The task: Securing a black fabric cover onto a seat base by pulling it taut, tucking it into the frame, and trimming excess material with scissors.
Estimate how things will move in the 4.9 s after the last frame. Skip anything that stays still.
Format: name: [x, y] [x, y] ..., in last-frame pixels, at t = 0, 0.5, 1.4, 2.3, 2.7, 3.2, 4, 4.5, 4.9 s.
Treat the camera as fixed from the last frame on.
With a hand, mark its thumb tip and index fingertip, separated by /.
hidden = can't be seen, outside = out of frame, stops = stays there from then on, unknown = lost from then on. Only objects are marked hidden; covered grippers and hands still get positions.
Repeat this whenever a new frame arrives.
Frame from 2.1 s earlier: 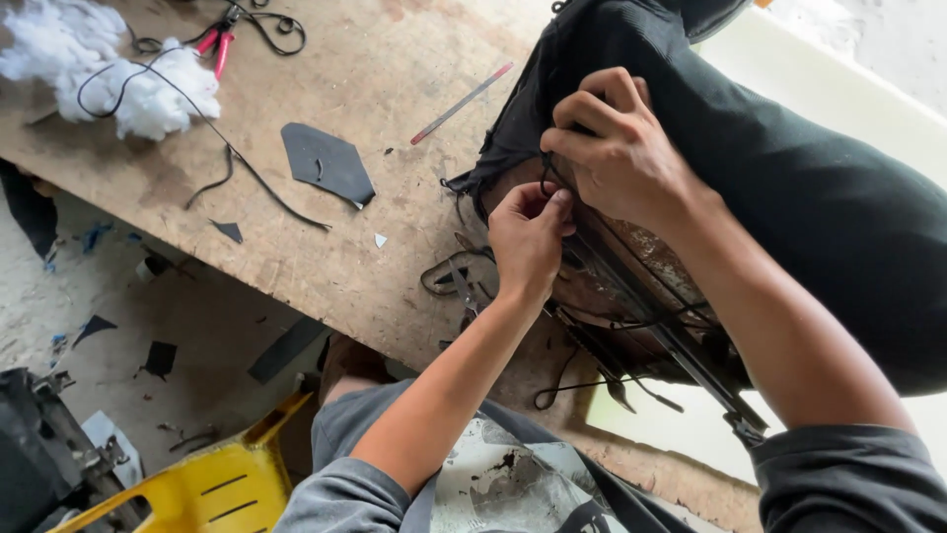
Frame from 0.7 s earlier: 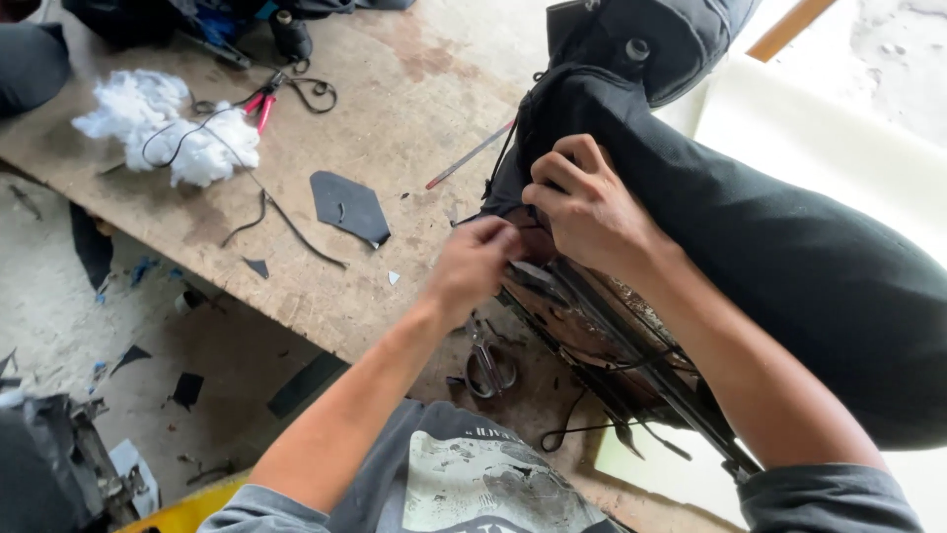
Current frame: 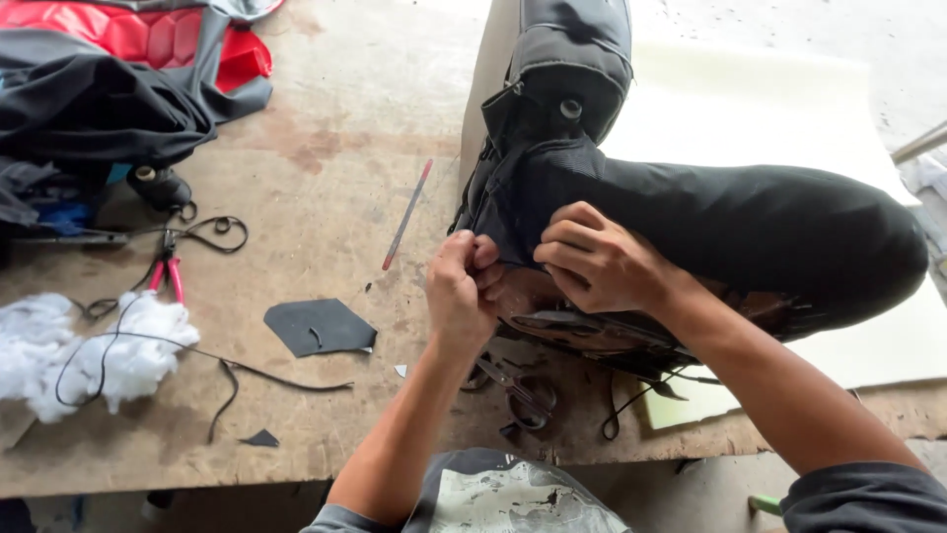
seat with black fabric cover: [658, 230] [664, 227] [664, 227] [661, 214] [670, 218] [682, 221] [670, 222] [657, 214] [661, 212]
thin black cord: [515, 266] [544, 274] [542, 302] [557, 273] [559, 277] [562, 283] hidden hidden [549, 283]
left hand: [473, 233]/[475, 264] [507, 290]/[507, 323] [546, 342]/[552, 361] [577, 267]/[572, 268] [592, 288]/[592, 279] [586, 295]/[592, 311] [589, 296]/[583, 280] [586, 297]/[585, 279] [543, 285]/[555, 293]
right hand: [544, 260]/[537, 262] [555, 303]/[571, 281] [544, 267]/[543, 266] [558, 264]/[549, 265] [556, 262]/[555, 267] [565, 264]/[560, 277] [555, 271]/[549, 284] stops

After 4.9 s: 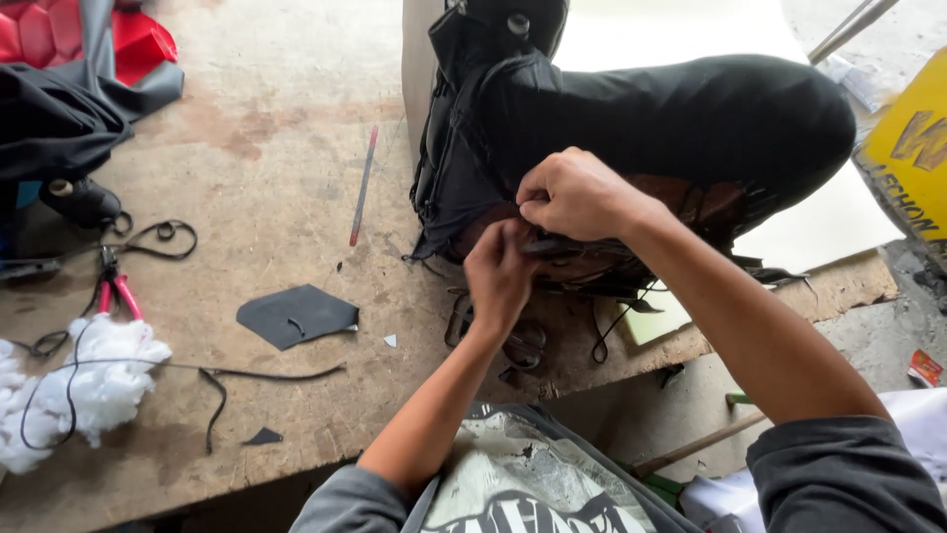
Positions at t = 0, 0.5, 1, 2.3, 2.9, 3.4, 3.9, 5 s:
thin black cord: [525, 219] [509, 224] [500, 226] [508, 206] [518, 204] [512, 198] [509, 173] hidden
left hand: [520, 223]/[532, 229] [467, 221]/[487, 248] [469, 237]/[469, 271] [494, 197]/[489, 189] [508, 198]/[512, 195] [481, 193]/[486, 189] [491, 160]/[507, 162] [500, 202]/[482, 196]
right hand: [524, 203]/[522, 215] [523, 222]/[515, 214] [517, 221]/[527, 223] [521, 203]/[523, 218] [526, 210]/[529, 227] [529, 206]/[526, 203] [517, 202]/[527, 210] [536, 427]/[551, 459]

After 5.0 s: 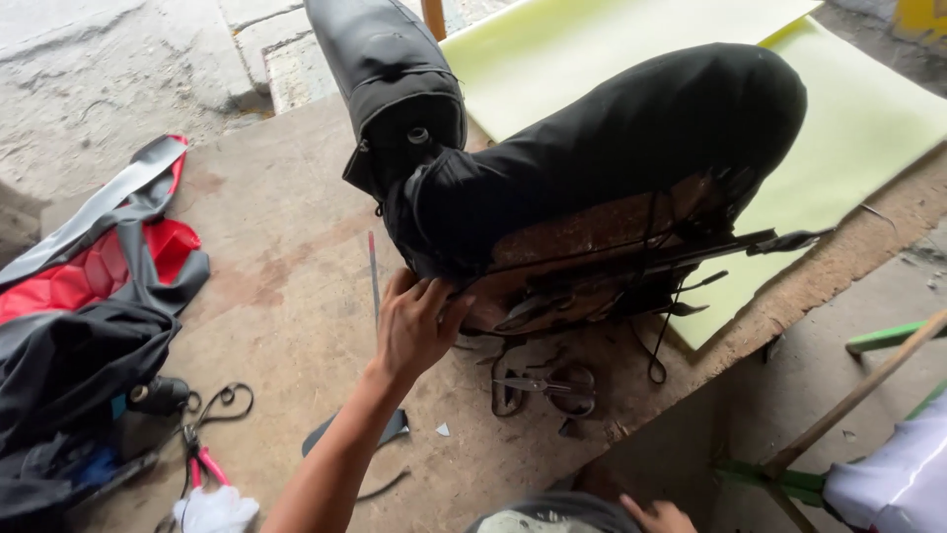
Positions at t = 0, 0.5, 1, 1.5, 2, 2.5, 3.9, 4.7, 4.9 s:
seat with black fabric cover: [562, 178] [520, 195] [519, 200] [528, 195] [554, 186] [572, 177] [560, 204] [555, 190] [554, 187]
thin black cord: hidden hidden hidden hidden [462, 308] hidden [506, 301] [494, 288] [493, 282]
left hand: [471, 301]/[453, 300] [445, 305]/[424, 317] [446, 317]/[432, 325] [445, 310]/[434, 323] [445, 343]/[443, 345] [518, 368]/[523, 367] [498, 306]/[485, 284] [482, 303]/[479, 289] [484, 289]/[481, 281]

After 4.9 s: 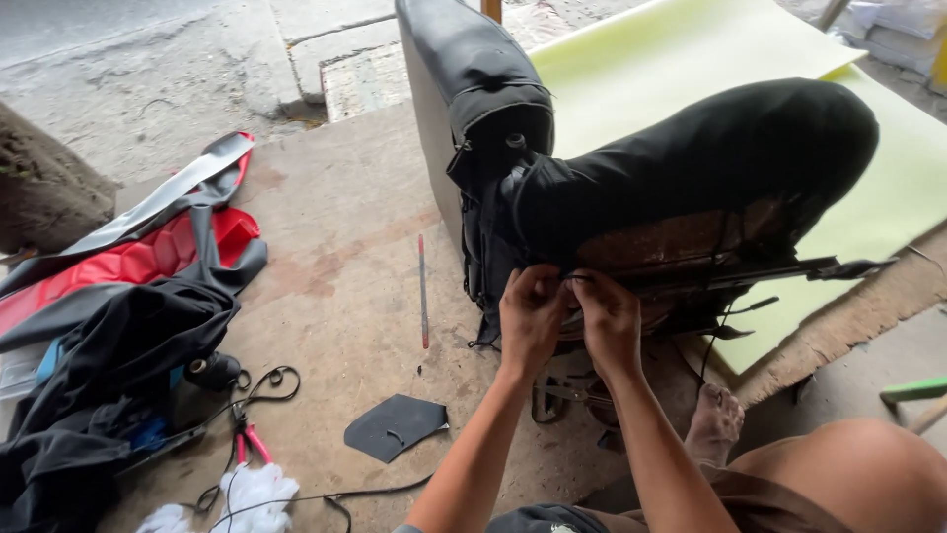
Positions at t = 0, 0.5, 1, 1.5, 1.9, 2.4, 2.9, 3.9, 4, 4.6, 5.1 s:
metal scissors: [571, 395] [571, 395] [571, 395] [571, 395] [571, 395] [571, 395] [571, 395] [571, 395] [571, 395] [550, 403] [527, 418]
seat with black fabric cover: [636, 192] [632, 192] [611, 206] [623, 194] [631, 192] [609, 193] [613, 191] [630, 198] stops
thin black cord: [571, 277] [573, 284] [569, 285] [565, 285] [561, 285] [547, 286] [540, 284] [542, 302] [545, 300] [558, 291] [560, 295]
left hand: [562, 283]/[559, 275] [557, 280]/[566, 283] [568, 282]/[558, 299] [556, 279]/[554, 277] [526, 305]/[536, 301] [533, 327]/[542, 326] [538, 303]/[529, 302] [590, 416]/[588, 415] [611, 410]/[603, 410] [547, 420]/[516, 409] [520, 427]/[505, 410]
right hand: [579, 273]/[563, 282] [571, 281]/[565, 288] [566, 276]/[569, 294] [559, 265]/[553, 283] [565, 288]/[560, 291] [552, 288]/[565, 294] [557, 298]/[565, 295] [546, 296]/[543, 310] [548, 305]/[544, 314] [564, 311]/[554, 311] [571, 318]/[562, 315]

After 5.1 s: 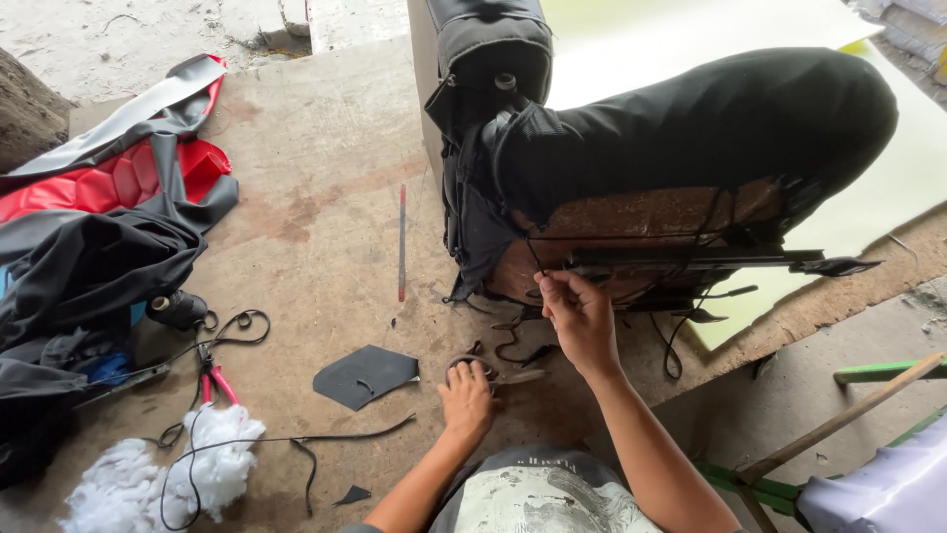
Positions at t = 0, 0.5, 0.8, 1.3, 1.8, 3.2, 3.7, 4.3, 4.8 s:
metal scissors: [496, 378] [462, 409] [459, 325] [482, 271] [438, 372] hidden hidden [424, 394] [424, 394]
seat with black fabric cover: [621, 155] [621, 155] [621, 155] [621, 155] [621, 155] [582, 147] [570, 148] [574, 159] [576, 173]
thin black cord: [534, 258] [532, 262] [529, 270] [508, 325] stops
left hand: [488, 386]/[475, 369] [458, 425]/[449, 430] [450, 366]/[445, 356] [457, 303]/[451, 296] [442, 388]/[436, 378] [465, 163]/[448, 185] [450, 167]/[447, 189] [471, 178]/[436, 203] [483, 175]/[470, 203]
right hand: [544, 282]/[535, 279] [547, 284]/[535, 280] [538, 293]/[526, 294] [508, 319]/[503, 334] [555, 181]/[553, 140] [494, 140]/[537, 108] [464, 164]/[479, 143] [473, 181]/[480, 172] [491, 170]/[485, 139]

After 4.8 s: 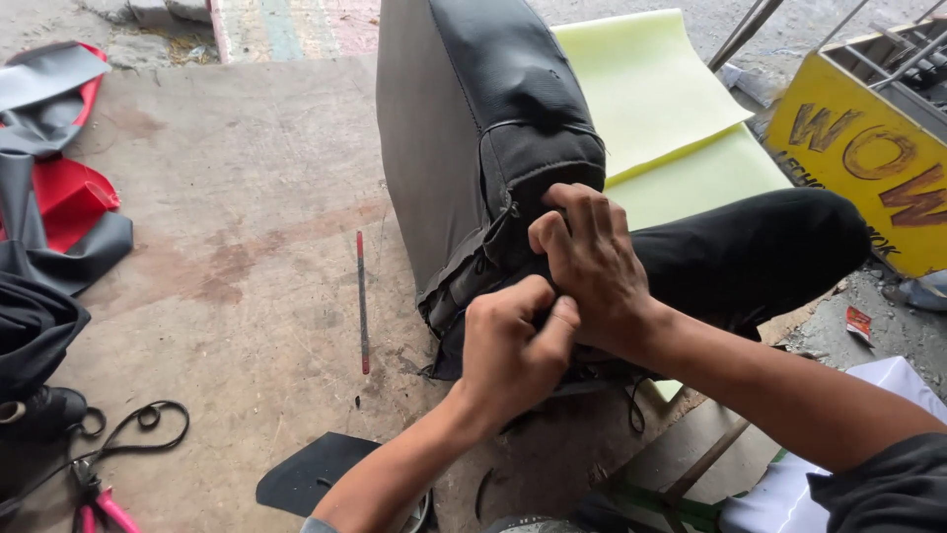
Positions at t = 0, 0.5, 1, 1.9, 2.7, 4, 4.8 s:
seat with black fabric cover: [629, 281] [629, 266] [638, 271] [650, 272] [698, 268] [689, 236] [708, 272]
left hand: [565, 298]/[550, 330] [557, 281]/[547, 310] [570, 287]/[558, 315] [590, 286]/[576, 312] [611, 272]/[604, 296] [630, 253]/[616, 272] [882, 336]/[817, 364]
right hand: [538, 271]/[544, 243] [542, 292]/[533, 243] [542, 304]/[524, 243] [550, 289]/[529, 276] [629, 229]/[601, 220] [636, 240]/[599, 243] [613, 259]/[613, 265]

